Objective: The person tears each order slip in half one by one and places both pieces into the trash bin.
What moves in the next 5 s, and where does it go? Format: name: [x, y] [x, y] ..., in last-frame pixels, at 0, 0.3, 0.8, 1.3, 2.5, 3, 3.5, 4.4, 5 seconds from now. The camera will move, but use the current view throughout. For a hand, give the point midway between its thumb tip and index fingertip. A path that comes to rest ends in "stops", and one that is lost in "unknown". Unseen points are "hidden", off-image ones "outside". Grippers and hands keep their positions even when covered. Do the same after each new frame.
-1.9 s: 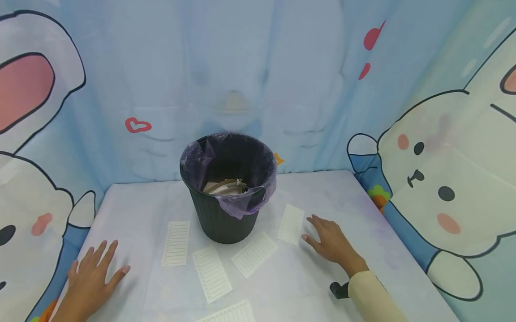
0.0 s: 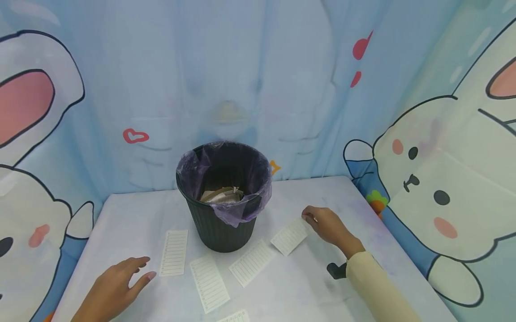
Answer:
white order slip: [289, 237] [288, 235] [246, 266] [226, 284] [221, 282] [218, 285] stops
left hand: [171, 266] [190, 264] [229, 268] [237, 274] [230, 275] [230, 277] [230, 278] stops
right hand: [316, 217] [313, 225] [279, 246] [259, 258] [251, 263] [239, 274] [235, 277] stops

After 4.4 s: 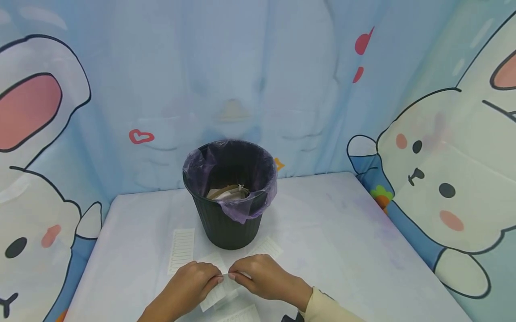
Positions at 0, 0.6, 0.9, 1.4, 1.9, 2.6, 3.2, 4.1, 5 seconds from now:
left hand: [238, 277] [239, 278] [239, 278] [239, 277] [237, 272] [235, 268] [235, 267] [236, 270] [233, 265]
right hand: [245, 273] [245, 274] [244, 275] [242, 273] [241, 269] [243, 263] stops

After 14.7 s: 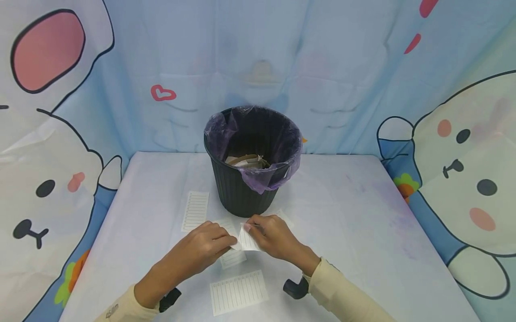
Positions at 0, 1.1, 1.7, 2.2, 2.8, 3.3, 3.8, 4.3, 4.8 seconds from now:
white order slip: [245, 240] [251, 238] [251, 238] [251, 237] [252, 237] [257, 238] [272, 209] [272, 152] [269, 138]
torn half of white order slip: hidden [232, 251] [232, 251] [231, 252] [232, 252] [231, 246] [218, 195] [229, 158] [229, 137]
left hand: [248, 243] [248, 246] [249, 246] [249, 247] [250, 247] [247, 240] [233, 192] [242, 151] [242, 129]
right hand: [260, 227] [261, 226] [262, 226] [263, 226] [264, 226] [268, 226] [282, 202] [286, 142] [285, 127]

